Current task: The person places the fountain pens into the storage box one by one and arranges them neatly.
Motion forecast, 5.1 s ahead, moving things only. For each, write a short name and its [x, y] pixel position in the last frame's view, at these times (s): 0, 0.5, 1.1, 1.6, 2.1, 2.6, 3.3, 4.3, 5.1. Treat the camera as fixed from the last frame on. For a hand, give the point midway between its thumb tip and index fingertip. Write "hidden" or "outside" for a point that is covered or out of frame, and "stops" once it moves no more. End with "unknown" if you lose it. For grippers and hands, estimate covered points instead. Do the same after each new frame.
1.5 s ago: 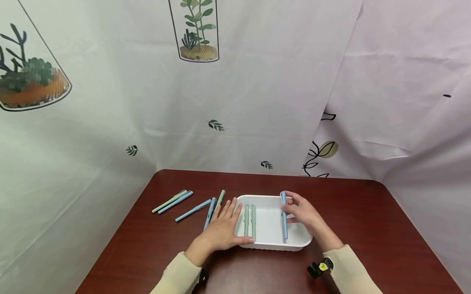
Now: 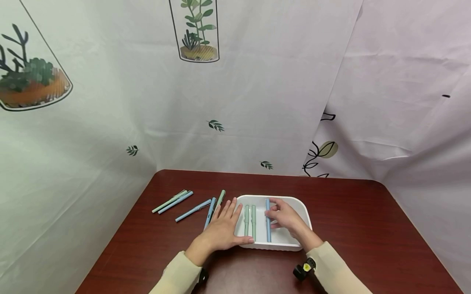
right hand: [264, 208] [259, 213] [256, 216] [256, 218] [257, 218] [263, 214] [278, 210] [295, 220] [293, 225]

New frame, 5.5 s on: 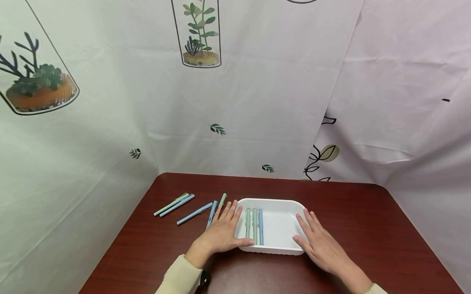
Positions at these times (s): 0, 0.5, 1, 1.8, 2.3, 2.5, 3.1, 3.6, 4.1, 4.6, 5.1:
light green fountain pen: [171, 204] [171, 204] [171, 204] [171, 204] [171, 204] [171, 204] [171, 204] [177, 197] [174, 191] [179, 190] [189, 203]
left hand: [244, 225] [230, 218] [209, 207] [183, 196] [174, 195] [172, 195] [169, 199] [169, 202] [168, 197] [176, 194] [195, 195]

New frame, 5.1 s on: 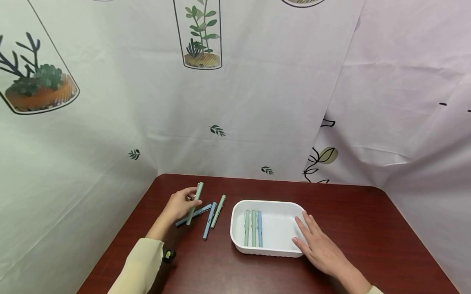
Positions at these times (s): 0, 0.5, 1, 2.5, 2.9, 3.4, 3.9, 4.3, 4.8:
light green fountain pen: [195, 203] [211, 211] [226, 212] [265, 220] [274, 223] [282, 226] [285, 227] [288, 228] [289, 229]
left hand: [194, 196] [211, 202] [226, 203] [266, 211] [275, 218] [284, 223] [286, 228] [289, 229] [290, 231]

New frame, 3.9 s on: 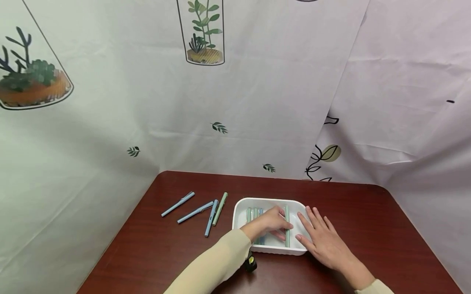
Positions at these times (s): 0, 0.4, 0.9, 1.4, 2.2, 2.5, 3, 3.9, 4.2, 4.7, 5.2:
left hand: [289, 226] [291, 227] [292, 229] [293, 229] [289, 227] [286, 221] [267, 204] [208, 188] [195, 189] [183, 192] [179, 196]

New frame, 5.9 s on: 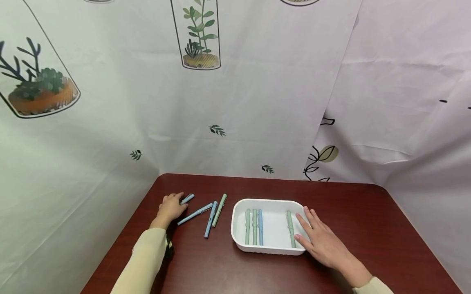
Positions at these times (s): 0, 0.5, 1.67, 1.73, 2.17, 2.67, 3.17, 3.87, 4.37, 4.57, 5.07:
light blue fountain pen: [185, 200] [187, 200] [185, 203] [186, 203] [191, 207] [203, 207] [215, 208] [231, 210] [237, 211] [241, 214] [248, 216]
left hand: [179, 200] [180, 203] [183, 197] [185, 197] [189, 199] [201, 199] [212, 200] [229, 204] [238, 205] [242, 206] [248, 209]

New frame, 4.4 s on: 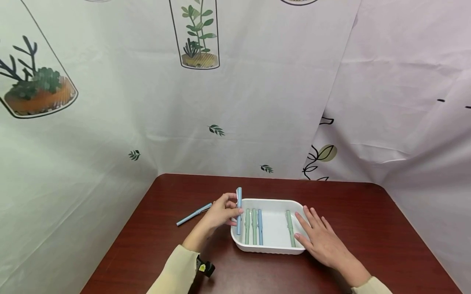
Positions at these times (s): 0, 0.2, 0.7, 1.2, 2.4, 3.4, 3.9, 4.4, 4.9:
light blue fountain pen: [239, 211] [242, 212] [248, 214] [253, 216] [269, 219] [280, 223] [282, 224] stops
left hand: [238, 205] [241, 206] [247, 209] [252, 210] [268, 215] [280, 221] [282, 223] [284, 225] [284, 226]

